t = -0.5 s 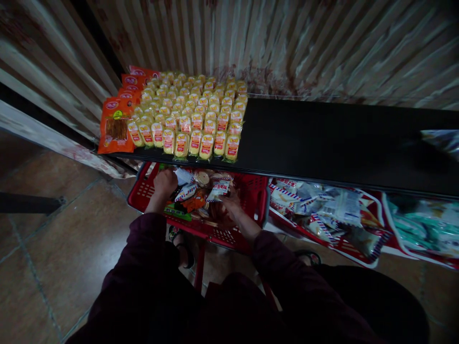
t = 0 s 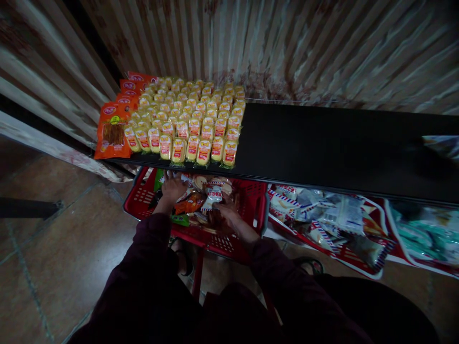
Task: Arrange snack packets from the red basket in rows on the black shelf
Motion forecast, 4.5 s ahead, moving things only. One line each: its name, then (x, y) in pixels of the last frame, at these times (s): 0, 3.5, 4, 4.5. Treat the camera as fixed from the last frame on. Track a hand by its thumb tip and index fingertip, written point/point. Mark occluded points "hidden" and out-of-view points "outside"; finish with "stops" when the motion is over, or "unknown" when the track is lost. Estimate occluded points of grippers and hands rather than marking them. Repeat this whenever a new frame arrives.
left hand: (186, 183)/(179, 175) (255, 297)/(261, 281) unknown

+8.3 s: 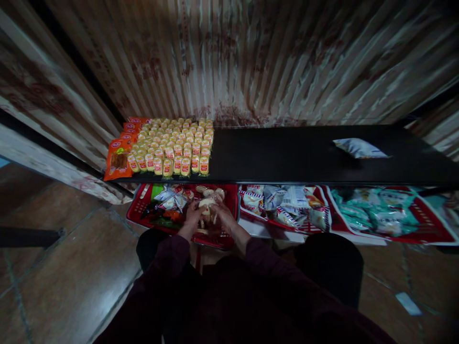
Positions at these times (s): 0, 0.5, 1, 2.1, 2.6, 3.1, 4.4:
round wrapped pastry with red label: (207, 204) (212, 210) (214, 207) (211, 205) (200, 200) (208, 194) (212, 205)
left hand: (206, 205)/(202, 203) (212, 224)/(213, 213) unknown

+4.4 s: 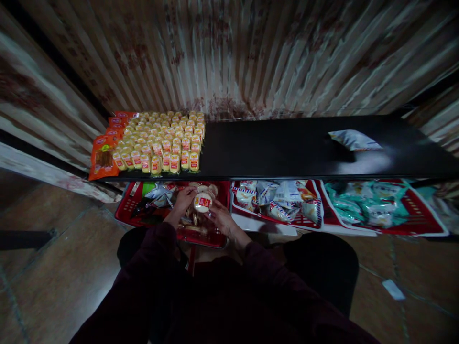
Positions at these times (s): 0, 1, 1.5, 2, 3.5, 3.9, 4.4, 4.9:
round wrapped pastry with red label: (203, 202) (209, 196) (214, 193) (209, 195) (216, 199) (220, 193) (221, 179) (222, 158)
left hand: (198, 191)/(197, 191) (203, 191)/(203, 189) (204, 188)/(204, 189) (206, 194)/(206, 192) (213, 202)/(209, 193) (213, 194)/(210, 186) (211, 178)/(209, 171) (216, 163)/(217, 155)
right hand: (208, 206)/(211, 200) (218, 201)/(219, 201) (219, 202)/(223, 200) (211, 214)/(208, 204) (220, 206)/(218, 198) (225, 199)/(222, 194) (228, 182)/(228, 178) (229, 163)/(229, 160)

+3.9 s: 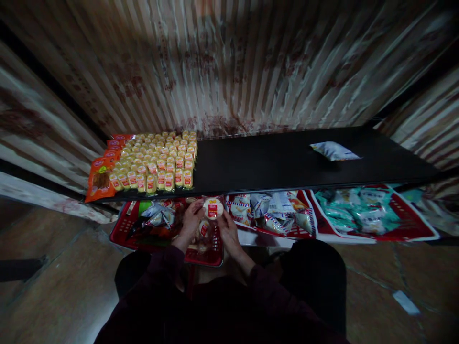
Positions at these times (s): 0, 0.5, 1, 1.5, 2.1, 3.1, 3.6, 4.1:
round wrapped pastry with red label: (213, 208) (213, 194) (213, 173) (213, 157) (211, 147) (207, 139) stops
left hand: (206, 210)/(203, 202) (203, 194)/(201, 187) (207, 180)/(208, 171) (211, 165)/(210, 155) (213, 158)/(211, 149) (209, 152)/(209, 145) stops
right hand: (218, 214)/(215, 209) (220, 198)/(220, 193) (220, 179)/(220, 176) (219, 163)/(219, 162) (217, 152)/(218, 150) (213, 143)/(214, 142) stops

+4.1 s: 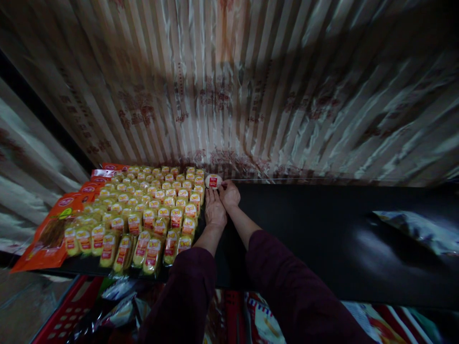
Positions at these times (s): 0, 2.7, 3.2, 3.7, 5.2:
round wrapped pastry with red label: hidden (195, 331) outside (195, 341) outside
left hand: (218, 202)/(215, 190) outside/(193, 337) unknown
right hand: (220, 186)/(221, 185) outside/(200, 326) (199, 335)/(198, 331) unknown

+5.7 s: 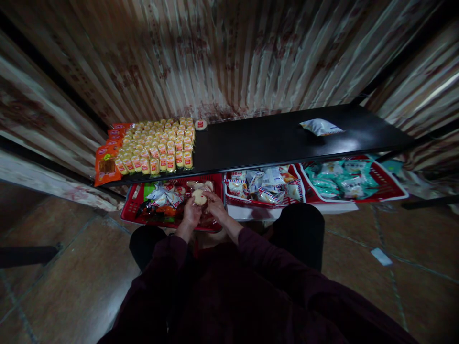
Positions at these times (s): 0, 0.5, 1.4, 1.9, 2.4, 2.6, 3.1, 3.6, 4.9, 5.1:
round wrapped pastry with red label: (199, 198) (199, 197) (206, 195) (209, 191) (208, 185) (208, 181) (207, 171) (208, 161) (207, 139) (207, 137)
left hand: (195, 197)/(198, 196) (193, 195)/(199, 193) (206, 201)/(204, 192) (205, 197)/(202, 189) (203, 192)/(201, 183) (202, 187)/(201, 179) (200, 178)/(200, 170) (200, 169)/(202, 161) (206, 148)/(204, 140) (207, 144)/(204, 138)

